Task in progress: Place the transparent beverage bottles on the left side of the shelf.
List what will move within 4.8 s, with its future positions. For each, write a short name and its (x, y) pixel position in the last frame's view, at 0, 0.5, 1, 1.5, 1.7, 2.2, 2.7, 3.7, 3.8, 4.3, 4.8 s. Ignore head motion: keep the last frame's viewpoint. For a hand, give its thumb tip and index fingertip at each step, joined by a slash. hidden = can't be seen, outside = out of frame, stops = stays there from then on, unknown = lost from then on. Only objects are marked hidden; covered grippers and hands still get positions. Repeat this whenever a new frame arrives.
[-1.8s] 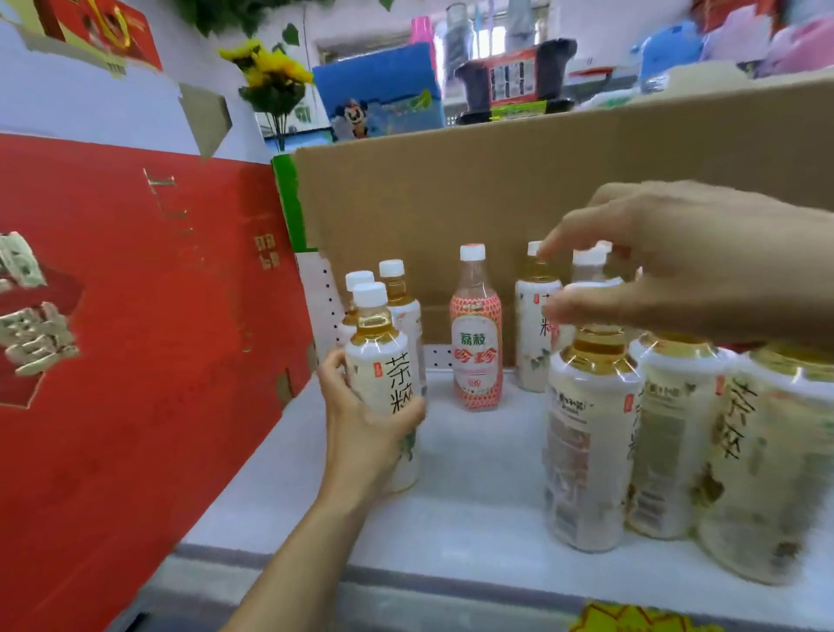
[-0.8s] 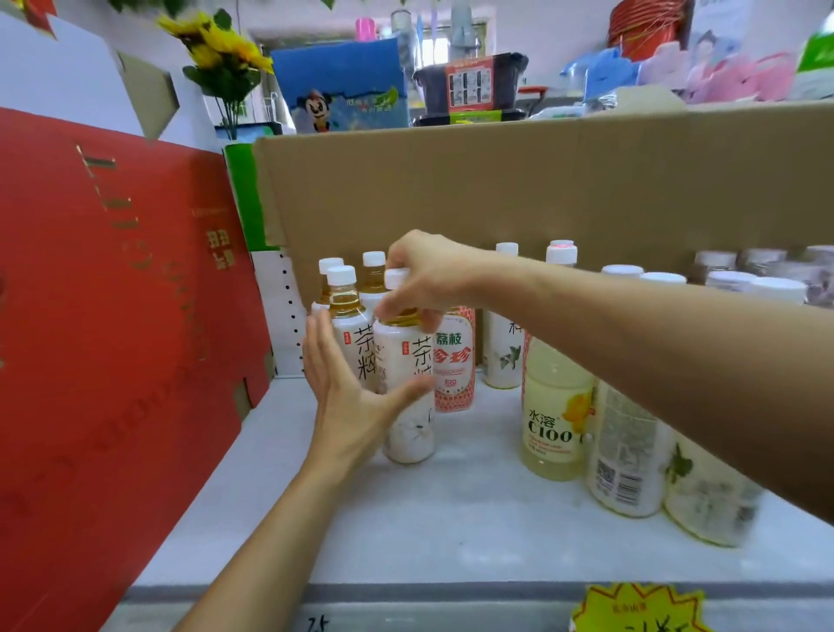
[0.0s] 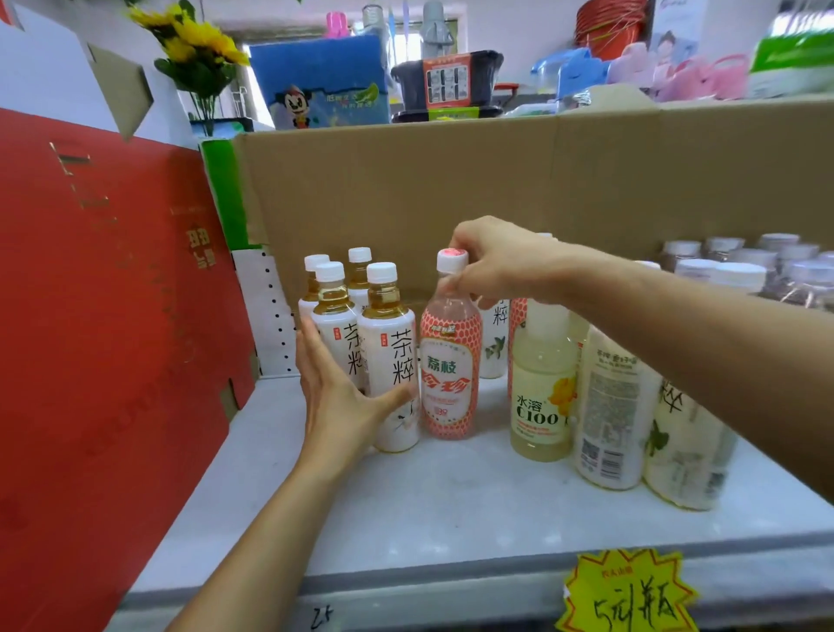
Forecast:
pink lychee soda bottle: (450, 352) (622, 385) outside outside outside (523, 415) (520, 405) hidden hidden hidden outside
pink lychee soda bottle: (519, 319) (519, 319) (519, 319) (493, 312) (464, 351) (427, 396) (426, 390) outside outside outside outside
left hand: (417, 384)/(301, 309) (526, 322)/(511, 287) (544, 232)/(522, 237) (517, 243)/(512, 253) (488, 244)/(483, 262) (452, 315)/(448, 314) (474, 428)/(423, 359) unknown
right hand: (438, 287)/(450, 272) (617, 248)/(628, 235) outside outside (813, 263)/(745, 245) (493, 308)/(494, 289) (487, 452)/(517, 365) unknown

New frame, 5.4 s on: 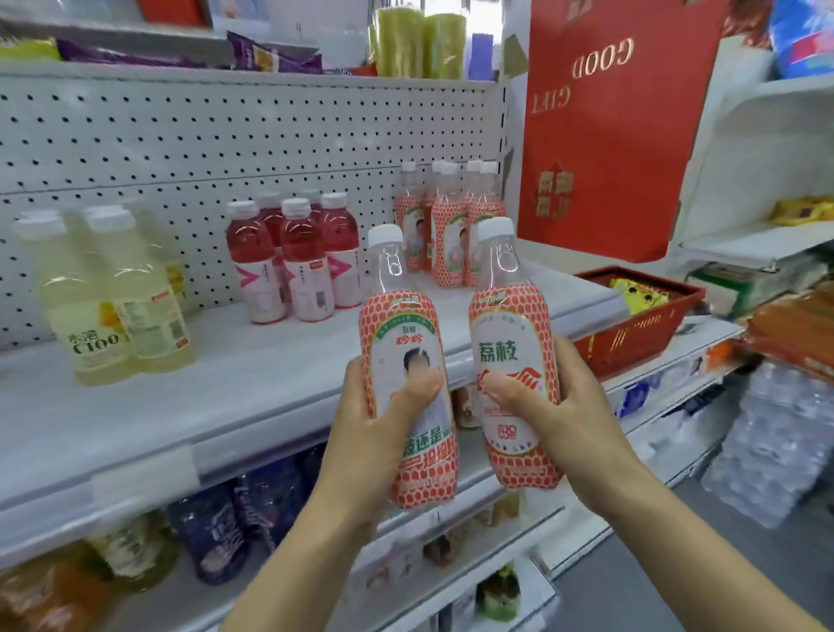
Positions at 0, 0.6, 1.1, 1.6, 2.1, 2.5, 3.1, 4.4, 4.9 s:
pink lychee soda bottle: (513, 362) (534, 221) (527, 224) (544, 217) (532, 230) hidden hidden hidden hidden
pink lychee soda bottle: (405, 371) (425, 262) (425, 247) (433, 242) (417, 237) stops
left hand: (441, 373)/(407, 347) (458, 261)/(424, 240) (468, 248)/(426, 230) (485, 271)/(453, 239) (380, 334)/(369, 328) (95, 346)/(69, 315) (60, 361)/(11, 305) outside outside
right hand: (485, 379)/(508, 335) (508, 248)/(540, 212) (499, 253)/(524, 224) (519, 262)/(540, 220) (414, 333)/(398, 322) (180, 324)/(169, 282) (123, 306)/(146, 248) outside outside

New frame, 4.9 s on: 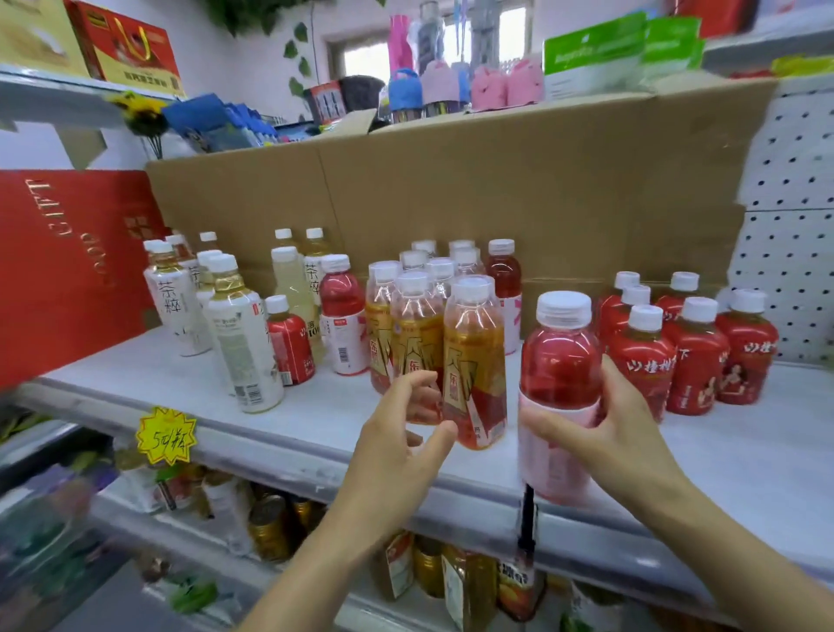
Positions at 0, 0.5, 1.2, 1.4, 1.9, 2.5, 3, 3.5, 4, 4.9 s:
red vitamin water bottle with pink label: (560, 397) (549, 368) (520, 328) (526, 319) (467, 294) (467, 294) (467, 294) (467, 294) (526, 311) (638, 393)
red vitamin water bottle with pink label: (343, 317) (343, 317) (343, 317) (343, 317) (343, 317) (331, 327) (321, 375) (474, 391) (682, 398) (788, 414)
left hand: (454, 416)/(440, 371) (523, 297)/(496, 245) (465, 312)/(463, 282) (429, 312)/(429, 280) (362, 314)/(339, 271) (337, 277)/(325, 260) (311, 315)/(308, 289) (449, 318)/(453, 284) (563, 314)/(503, 291) (721, 407)/(640, 327)
right hand: (525, 418)/(547, 362) (515, 384)/(538, 338) (493, 334)/(532, 309) (501, 327)/(538, 306) (392, 302)/(424, 239) (367, 328)/(387, 273) (379, 373)/(413, 288) (418, 442)/(467, 366) (628, 417)/(673, 364) (753, 430)/(812, 356)

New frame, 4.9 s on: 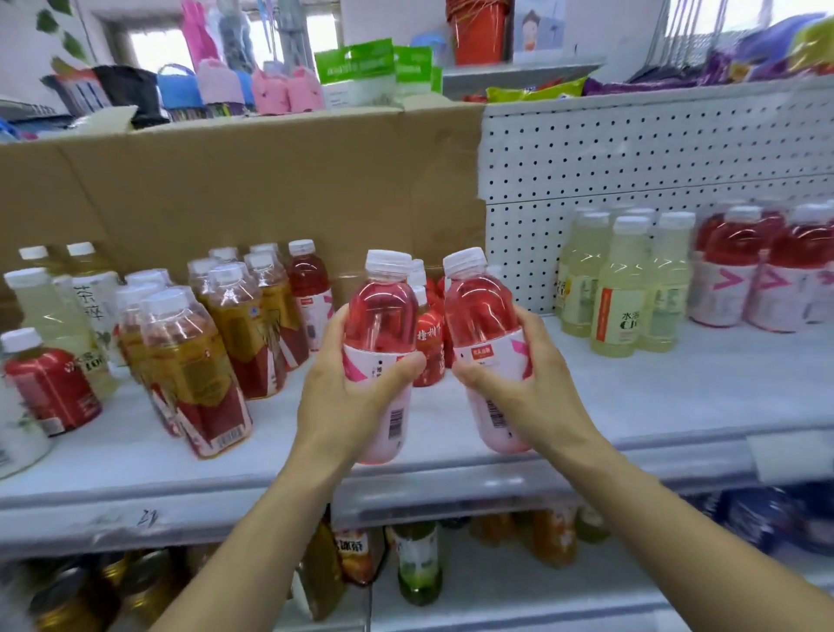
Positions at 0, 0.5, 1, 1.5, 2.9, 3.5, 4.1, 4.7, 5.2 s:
red vitamin water bottle with pink label: (379, 358) (619, 372) outside (822, 283) hidden hidden hidden hidden hidden
red vitamin water bottle with pink label: (490, 352) (726, 360) outside outside hidden hidden hidden hidden hidden
red vitamin water bottle with pink label: (310, 295) (310, 295) (310, 295) (310, 295) (310, 295) (313, 296) (327, 321) (313, 345) (318, 348)
amber energy drink bottle: (195, 374) (195, 374) (195, 374) (195, 374) (195, 374) (194, 359) (181, 357) (210, 353) (210, 353)
amber energy drink bottle: (139, 303) (139, 303) (139, 303) (139, 303) (139, 303) (139, 303) (139, 303) (131, 315) (158, 310)
left hand: (427, 356)/(376, 304) (678, 366)/(595, 312) outside/(803, 272) outside/(773, 258) (250, 383)/(109, 319) (239, 367)/(145, 299) (217, 379)/(130, 305) (151, 313)/(110, 306) (162, 324)/(152, 303)
right hand: (451, 368)/(488, 307) (690, 368)/(720, 320) outside outside (335, 375)/(323, 364) (291, 250)/(288, 230) (292, 278)/(296, 263) (270, 293)/(282, 270) (258, 317)/(304, 286)

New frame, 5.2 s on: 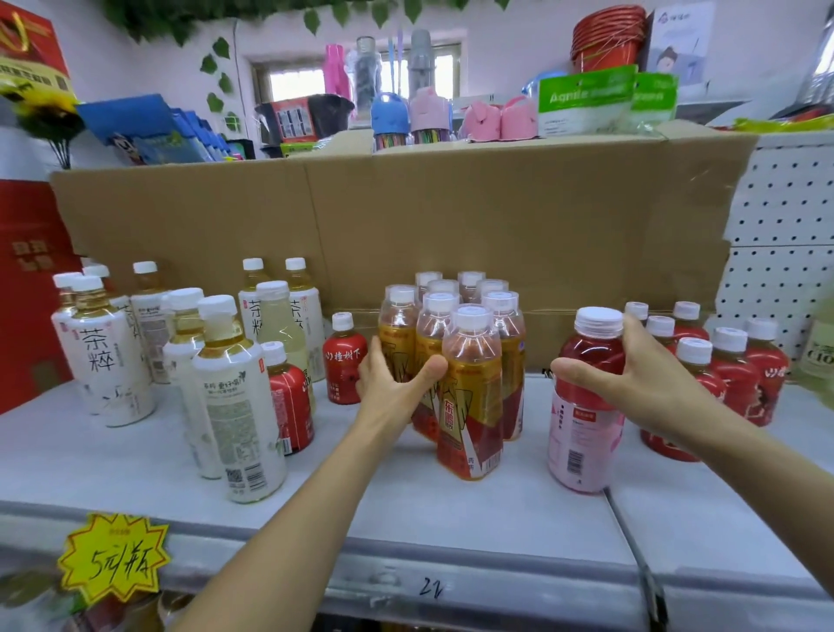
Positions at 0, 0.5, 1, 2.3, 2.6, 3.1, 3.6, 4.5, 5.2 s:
red vitamin water bottle with pink label: (588, 401) (555, 414) (496, 444) (544, 445) (720, 461) outside outside outside outside
small red juice bottle: (287, 400) (287, 400) (287, 400) (353, 421) (498, 437) (785, 454) (750, 440) stops
left hand: (448, 358)/(381, 327) (467, 417)/(377, 346) (309, 418)/(200, 352) (352, 364)/(346, 345) (496, 358)/(490, 333) (801, 388)/(793, 375) outside outside outside
right hand: (552, 362)/(583, 328) (518, 371)/(553, 339) (458, 404)/(494, 360) (501, 445)/(531, 396) (670, 451)/(706, 406) outside outside outside outside

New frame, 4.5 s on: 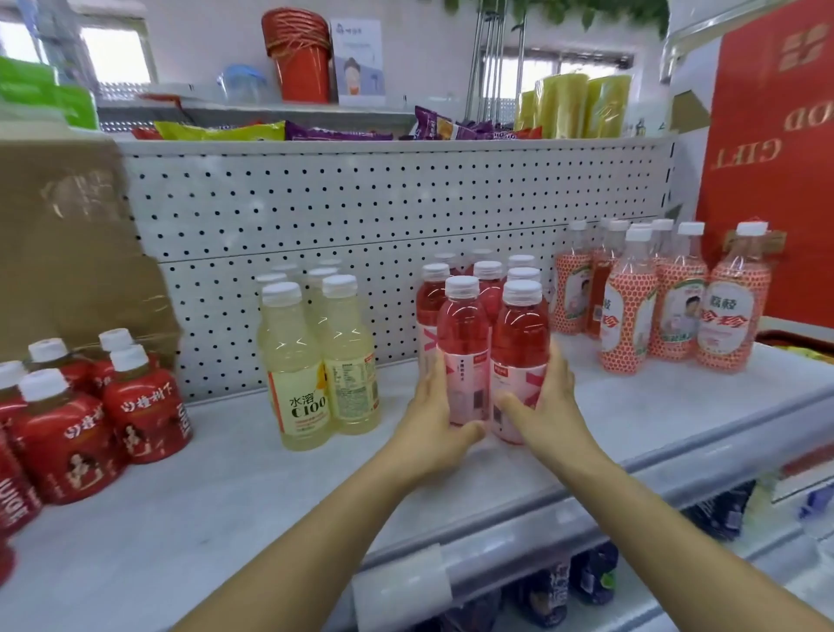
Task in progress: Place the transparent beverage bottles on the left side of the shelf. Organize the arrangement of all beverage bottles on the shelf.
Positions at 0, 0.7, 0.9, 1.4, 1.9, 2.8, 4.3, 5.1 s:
left hand: (494, 424)/(446, 339) outside outside unknown
right hand: (496, 398)/(537, 337) outside outside outside outside outside unknown

